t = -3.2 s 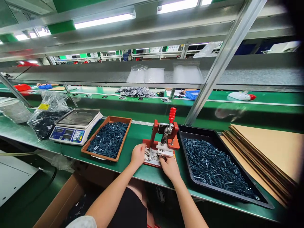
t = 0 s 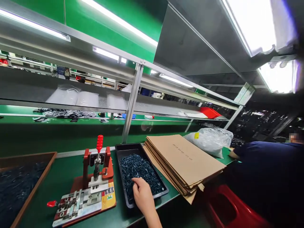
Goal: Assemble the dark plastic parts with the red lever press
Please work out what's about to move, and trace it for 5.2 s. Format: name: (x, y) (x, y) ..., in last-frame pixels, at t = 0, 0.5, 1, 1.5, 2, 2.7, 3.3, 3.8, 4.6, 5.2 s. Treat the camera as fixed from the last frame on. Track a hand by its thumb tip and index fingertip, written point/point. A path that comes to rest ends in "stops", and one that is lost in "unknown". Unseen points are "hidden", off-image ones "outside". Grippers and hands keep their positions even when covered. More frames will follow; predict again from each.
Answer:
right hand: (136, 183)/(130, 181) (135, 181)/(131, 184) (133, 186)/(129, 184) stops

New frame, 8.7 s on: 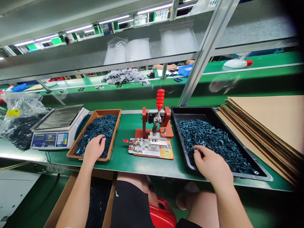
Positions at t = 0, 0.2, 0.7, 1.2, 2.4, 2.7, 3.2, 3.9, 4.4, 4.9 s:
small dark plastic part: hidden hidden hidden hidden hidden hidden hidden hidden (98, 136) (136, 142)
left hand: (104, 138)/(105, 136) (104, 139)/(104, 137) (104, 138)/(105, 137) (104, 138)/(105, 136) (104, 139)/(104, 136) (104, 139)/(104, 137) (104, 139)/(105, 137) (104, 139)/(105, 137) (95, 139)/(98, 136) (136, 145)/(135, 140)
right hand: (196, 150)/(192, 148) (196, 150)/(192, 148) (196, 150)/(192, 148) (196, 150)/(192, 148) (197, 149)/(193, 146) (198, 149)/(194, 146) (198, 148)/(193, 146) (199, 148)/(194, 145) (202, 146)/(196, 144) (205, 146)/(199, 143)

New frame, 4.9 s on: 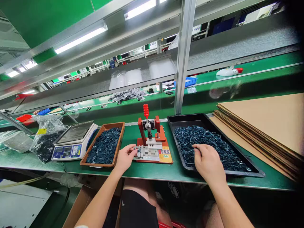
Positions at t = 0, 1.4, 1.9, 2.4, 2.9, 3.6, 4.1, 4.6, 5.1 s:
red ribbed press lever: (146, 111) (146, 111) (146, 111) (146, 111) (146, 111) (146, 111) (146, 111) (146, 111) (147, 124)
small dark plastic part: (194, 146) (160, 155) (156, 154) (156, 154) (157, 153) hidden hidden hidden hidden
small dark plastic part: (137, 148) (151, 152) (152, 152) (151, 153) (152, 153) hidden hidden hidden hidden
left hand: (136, 150)/(136, 147) (152, 153)/(152, 152) (153, 157)/(153, 152) (152, 156)/(153, 152) (151, 156)/(153, 153) (133, 139)/(132, 135) (144, 145)/(143, 139) (141, 128)/(137, 122) (143, 122)/(150, 120)
right hand: (195, 148)/(192, 146) (161, 157)/(161, 155) (155, 151)/(153, 149) (156, 152)/(154, 151) (157, 152)/(154, 148) (157, 151)/(151, 145) (158, 150)/(153, 147) (157, 150)/(154, 144) (160, 152)/(153, 144)

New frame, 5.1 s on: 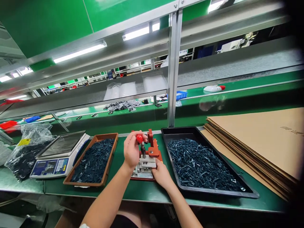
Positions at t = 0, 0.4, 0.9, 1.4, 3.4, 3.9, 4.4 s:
red ribbed press lever: (139, 139) (140, 141) (139, 144) (139, 128) (151, 123) hidden hidden
left hand: (135, 137)/(142, 135) (146, 146)/(145, 142) (147, 146)/(144, 143) (141, 123)/(144, 129) (124, 158)/(124, 157) (144, 221)/(153, 222) (142, 222)/(148, 225)

